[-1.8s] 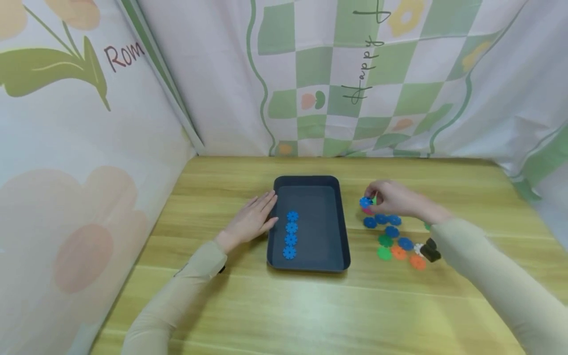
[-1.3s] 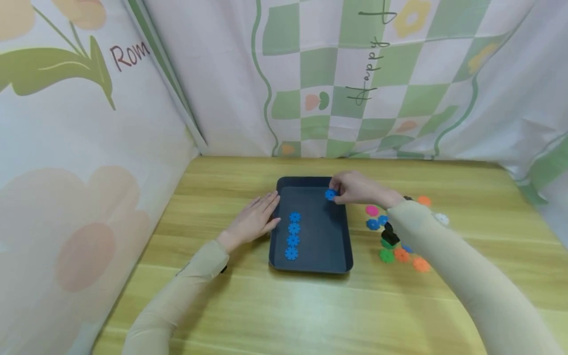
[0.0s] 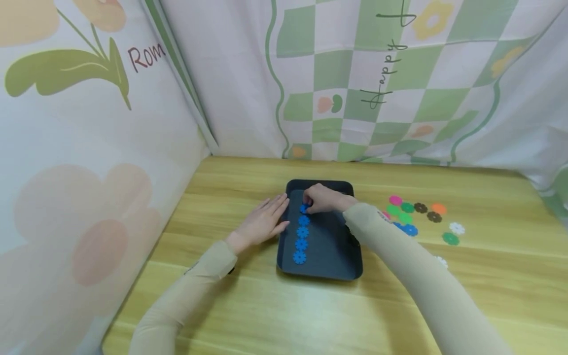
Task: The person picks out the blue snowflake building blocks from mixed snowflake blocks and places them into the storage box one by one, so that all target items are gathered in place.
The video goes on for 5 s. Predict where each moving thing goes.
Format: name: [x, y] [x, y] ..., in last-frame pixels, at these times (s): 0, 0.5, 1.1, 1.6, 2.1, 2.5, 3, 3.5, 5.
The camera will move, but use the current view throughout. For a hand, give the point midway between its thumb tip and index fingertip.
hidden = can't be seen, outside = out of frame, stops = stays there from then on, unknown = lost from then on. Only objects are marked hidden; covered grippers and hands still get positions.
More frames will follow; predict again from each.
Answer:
blue snowflake block: [421, 256] [421, 256] [421, 256] [421, 256] [421, 256] [421, 256] [420, 255] [421, 254] [337, 244]
right hand: [317, 208] [317, 209] [331, 205] [372, 210] [416, 236] [431, 254] [432, 257] [431, 257] [351, 245]

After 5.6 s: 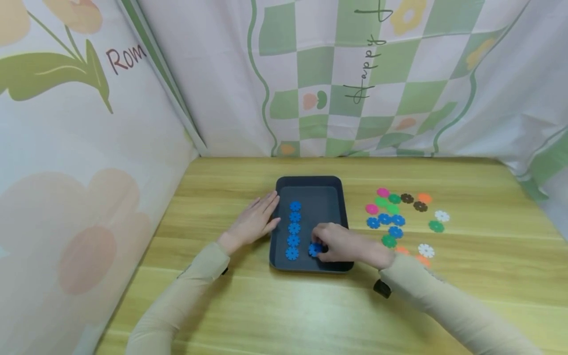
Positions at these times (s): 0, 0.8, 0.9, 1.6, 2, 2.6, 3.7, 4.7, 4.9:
blue snowflake block: [396, 233] [396, 233] [396, 233] [396, 233] [394, 230] [396, 230] [396, 231] [380, 219] [362, 215]
right hand: [327, 251] [331, 244] [339, 235] [409, 229] [409, 233] [408, 233] [409, 233] [393, 223] [377, 218]

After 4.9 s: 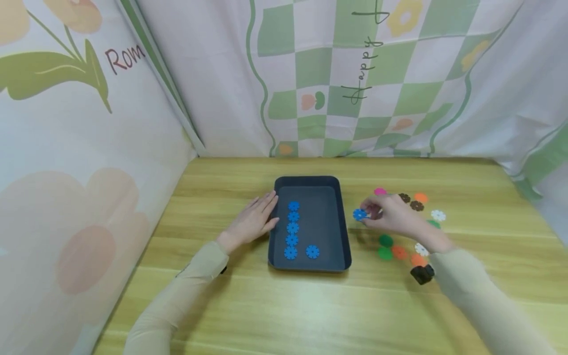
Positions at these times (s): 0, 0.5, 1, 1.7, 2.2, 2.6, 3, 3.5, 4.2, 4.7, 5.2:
blue snowflake block: [359, 214] [322, 226] [314, 236] stops
blue snowflake block: [395, 218] [395, 218] [395, 218] [395, 218] [395, 218] [395, 218] [396, 218] [396, 217] [395, 217] [389, 213] [350, 205]
right hand: [375, 217] [336, 226] [328, 236] [325, 240] [362, 210] [401, 212] [409, 219] [408, 218] [409, 219] [402, 216] [364, 208]

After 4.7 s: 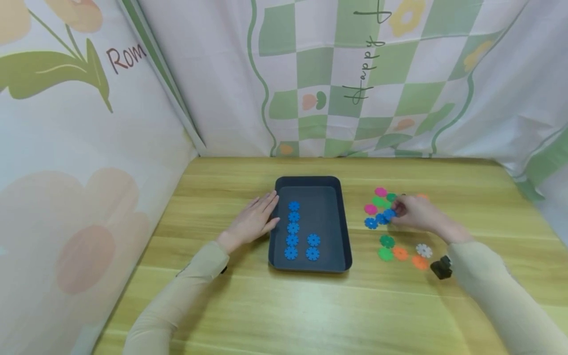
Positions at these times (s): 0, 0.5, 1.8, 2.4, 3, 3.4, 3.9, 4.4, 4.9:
blue snowflake block: [390, 214] [350, 206] [313, 227] stops
right hand: [403, 216] [364, 208] [325, 227] [336, 211] [387, 211] [394, 219] stops

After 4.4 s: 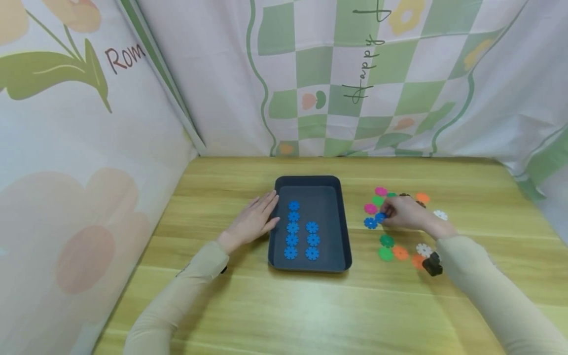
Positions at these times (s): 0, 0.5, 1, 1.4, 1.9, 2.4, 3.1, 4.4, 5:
blue snowflake block: [380, 217] [380, 217] [380, 218] [371, 206] [330, 203] [312, 211] [311, 216] stops
right hand: [392, 219] [392, 219] [392, 220] [384, 208] [344, 204] [327, 210] [324, 215] [380, 216] [381, 224]

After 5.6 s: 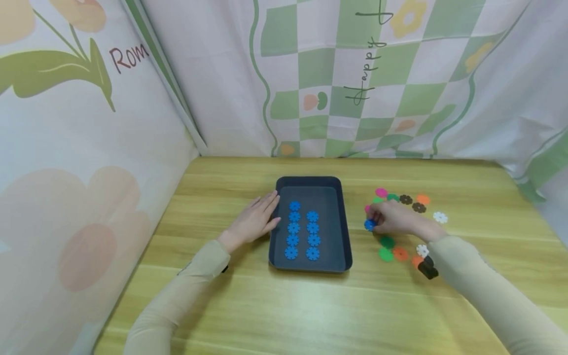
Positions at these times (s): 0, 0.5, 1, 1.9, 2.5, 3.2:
blue snowflake block: [370, 225] [369, 220] [346, 198] [313, 199] [311, 205] [312, 206]
right hand: [382, 226] [382, 219] [360, 199] [327, 199] stops

